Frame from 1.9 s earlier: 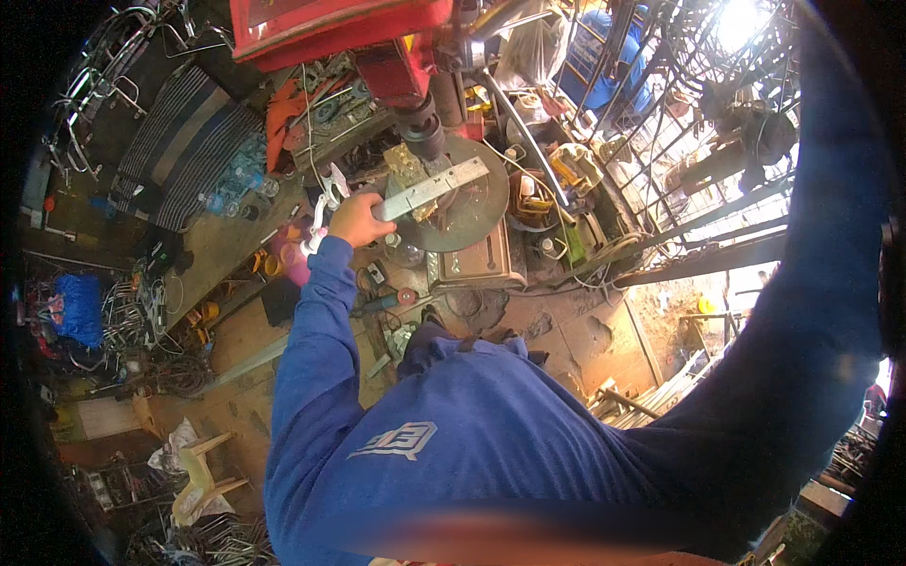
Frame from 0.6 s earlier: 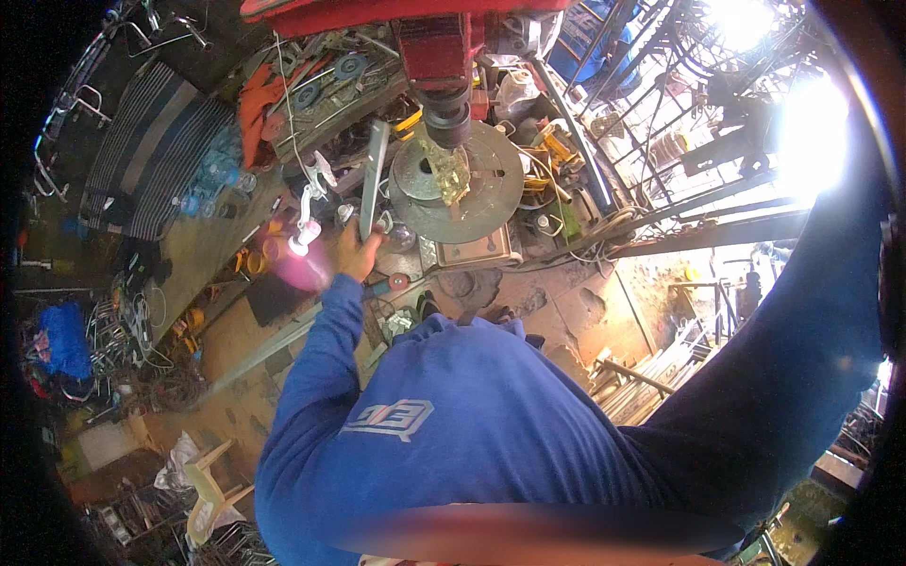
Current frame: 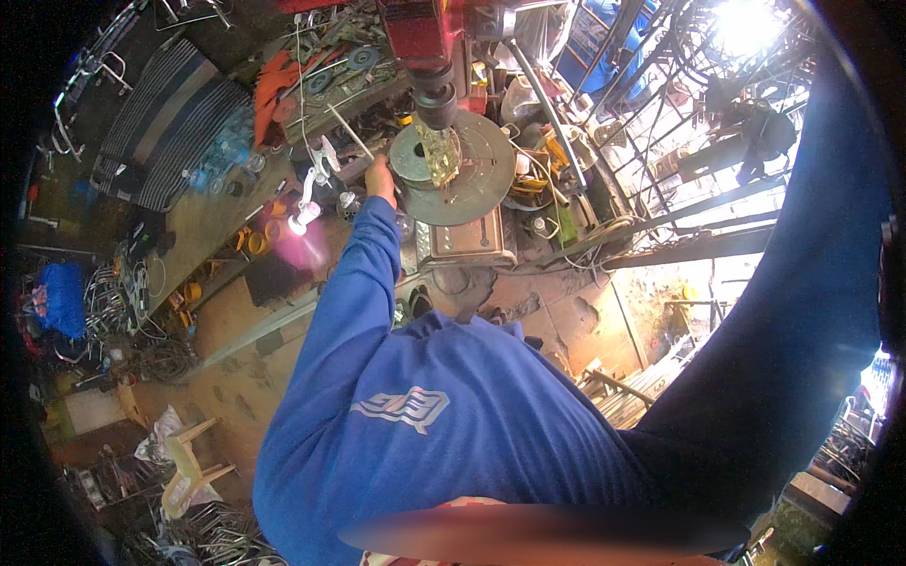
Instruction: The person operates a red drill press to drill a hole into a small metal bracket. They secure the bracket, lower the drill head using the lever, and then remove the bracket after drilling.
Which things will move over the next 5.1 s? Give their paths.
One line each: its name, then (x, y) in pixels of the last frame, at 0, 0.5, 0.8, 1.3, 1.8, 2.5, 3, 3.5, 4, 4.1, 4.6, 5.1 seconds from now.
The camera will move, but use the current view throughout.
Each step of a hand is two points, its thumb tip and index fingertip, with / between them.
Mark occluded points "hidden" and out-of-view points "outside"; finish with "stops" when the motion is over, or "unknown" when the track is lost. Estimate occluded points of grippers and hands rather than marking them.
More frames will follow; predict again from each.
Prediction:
flat metal bracket: (353, 134) (342, 196) (361, 159) (374, 197) (412, 172) (444, 155) stops
worn yellowish wooden block: (440, 153) (440, 153) (440, 153) (456, 152) (452, 161) (458, 168) stops
chrome drill press feed lever: hidden hidden outside outside outside outside (635, 105) (604, 136) (600, 139) (594, 143) (624, 125) (632, 128)
left hand: (383, 156)/(395, 159) (389, 209)/(392, 208) (403, 209)/(397, 201) (368, 233)/(362, 227) (394, 216)/(374, 194) (428, 198)/(407, 181) stops
right hand: outside outside (724, 7)/outside (460, 184)/(492, 149) (472, 198)/(504, 161) (727, 15)/outside (735, 244)/(740, 179) (654, 275)/(667, 215) (636, 266)/(650, 219) (628, 265)/(644, 218) (694, 280)/(697, 205) (693, 284)/(703, 216)

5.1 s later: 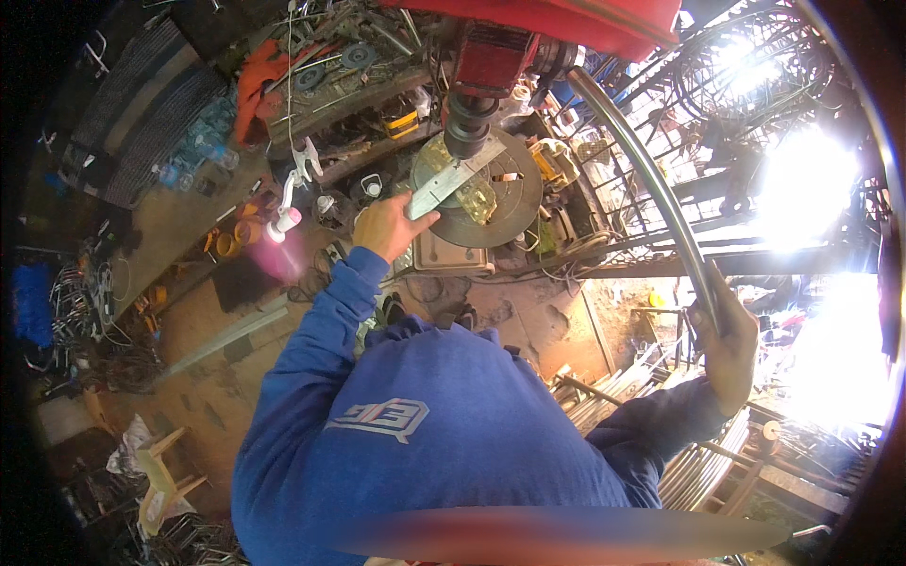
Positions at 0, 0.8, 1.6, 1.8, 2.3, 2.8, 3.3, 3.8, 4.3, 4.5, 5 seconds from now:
chrome drill press feed lever: (661, 187) (657, 186) (620, 179) (660, 182) (661, 178) (666, 182) (623, 185) (620, 186) (669, 185) (643, 183) (633, 194)
right hand: (692, 324)/(706, 267) (695, 322)/(708, 272) (637, 302)/(647, 273) (695, 322)/(711, 265) (697, 314)/(716, 261) (694, 314)/(713, 265) (619, 288)/(640, 256) (627, 292)/(639, 272) (698, 322)/(719, 274) (639, 303)/(656, 280) (617, 288)/(627, 279)

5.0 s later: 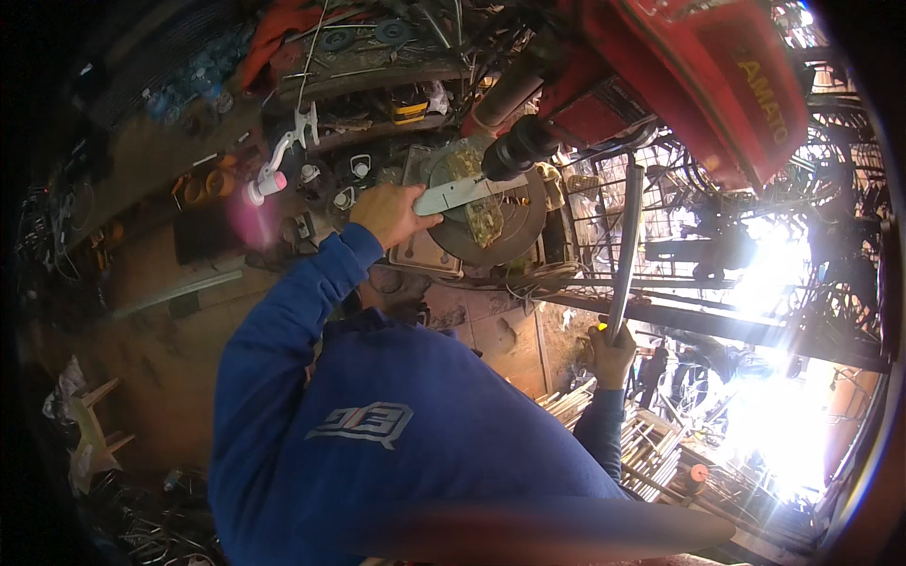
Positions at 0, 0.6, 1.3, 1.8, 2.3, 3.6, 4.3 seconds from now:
flat metal bracket: (469, 191) (461, 198) (463, 197) (450, 184) (408, 150) (439, 164) (446, 176)
chrome drill press feed lever: (627, 248) (635, 263) (626, 258) (567, 235) (582, 236) (598, 202) (731, 127)
left hand: (440, 222)/(420, 192) (440, 227)/(419, 205) (439, 228)/(418, 210) (414, 224)/(398, 193) (376, 188)/(365, 169) (396, 190)/(383, 167) (406, 207)/(393, 177)
right hand: (590, 327)/(599, 321) (591, 331)/(591, 328) (585, 332)/(586, 330) (567, 323)/(576, 312) (560, 306)/(580, 285) (570, 261)/(614, 206) (719, 137)/(737, 101)

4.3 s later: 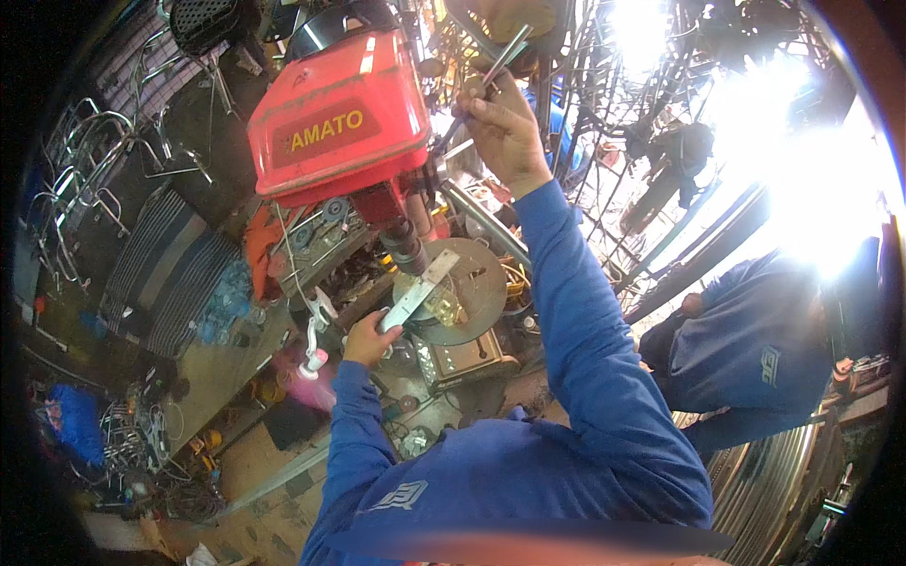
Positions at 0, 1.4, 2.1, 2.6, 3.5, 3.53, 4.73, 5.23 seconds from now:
chrome drill press feed lever: (481, 88) (509, 237) (465, 196) (465, 193) (460, 196) (460, 196) (483, 201) (482, 201)
left hand: (400, 329)/(384, 313) (412, 333)/(397, 330) (405, 333)/(392, 334) (407, 334)/(391, 331) (414, 331)/(390, 333) (414, 332)/(389, 333) (407, 334)/(375, 330) (405, 332)/(378, 331)
right hand: (471, 108)/(472, 64) (569, 122)/(538, 84) (462, 141)/(488, 66) (464, 144)/(489, 64) (491, 151)/(485, 60) (491, 152)/(486, 60) (462, 144)/(456, 81) (457, 144)/(456, 83)

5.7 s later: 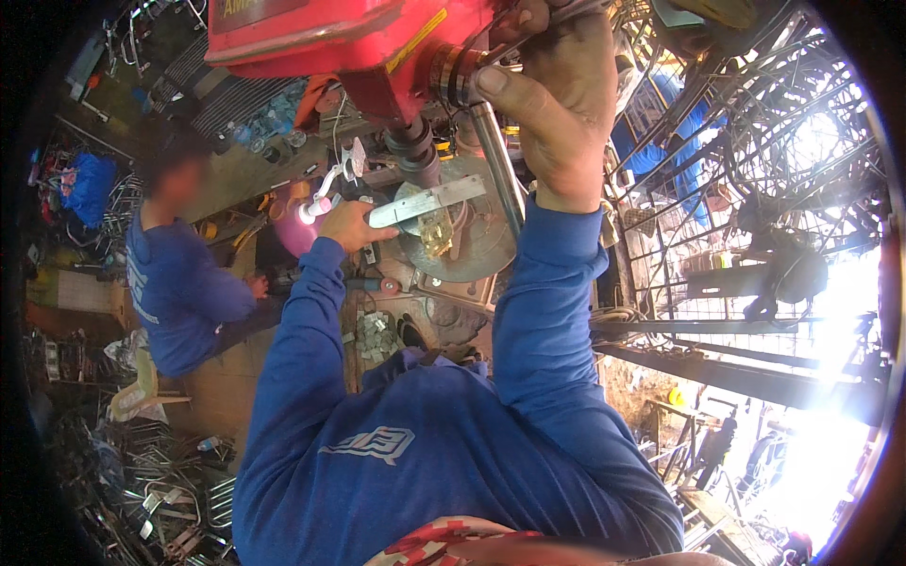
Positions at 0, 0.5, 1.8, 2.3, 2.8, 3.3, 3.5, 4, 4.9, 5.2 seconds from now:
chrome drill press feed lever: (498, 156) (493, 153) (564, 9) (570, 10) (577, 14) (577, 16) (574, 17) stops
right hand: (478, 68)/outside (478, 71)/outside (467, 96)/outside (482, 71)/outside (490, 98)/outside (502, 98)/outside (499, 99)/outside (494, 102)/outside (496, 108)/outside (498, 109)/outside

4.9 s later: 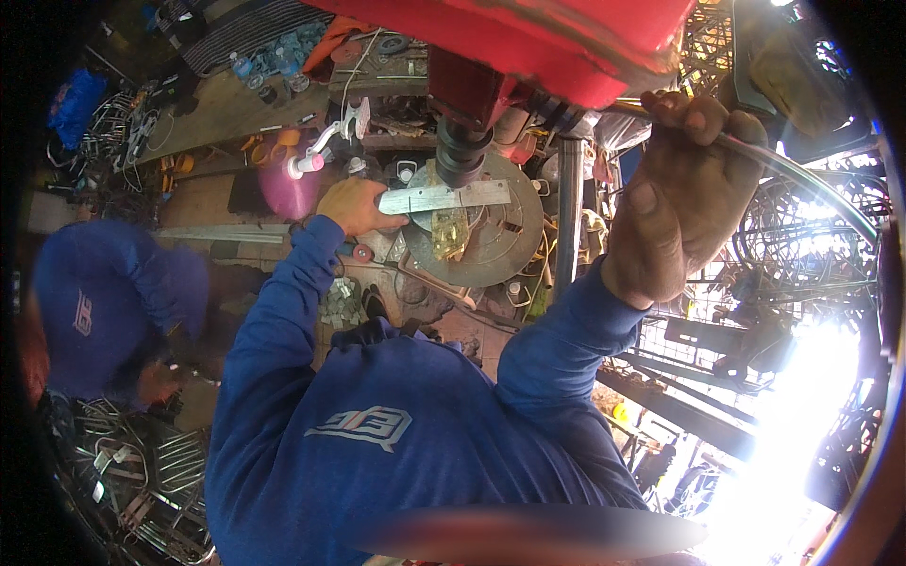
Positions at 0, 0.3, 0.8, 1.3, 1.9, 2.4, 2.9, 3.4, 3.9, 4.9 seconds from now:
flat metal bracket: (444, 197) (445, 197) (444, 198) (443, 199) (443, 200) (437, 205) (416, 202) (436, 206) (458, 210) (454, 207)
chrome drill press feed lever: (750, 150) (748, 149) (748, 150) (752, 157) (745, 157) (764, 182) (698, 179) (718, 234) (781, 243) (774, 235)
left hand: (403, 222)/(382, 204) (404, 222)/(385, 202) (403, 223)/(385, 198) (401, 225)/(383, 200) (402, 227)/(379, 209) (396, 228)/(379, 208) (391, 228)/(378, 209) (399, 238)/(399, 208) (425, 238)/(405, 217) (416, 227)/(396, 211)
right hand: (642, 191)/(744, 103) (641, 191)/(743, 103) (639, 196)/(746, 109) (630, 198)/(748, 111) (628, 203)/(753, 118) (613, 212)/(721, 126) (557, 200)/(652, 114) (557, 225)/(640, 148) (735, 277)/(751, 195) (644, 235)/(744, 176)

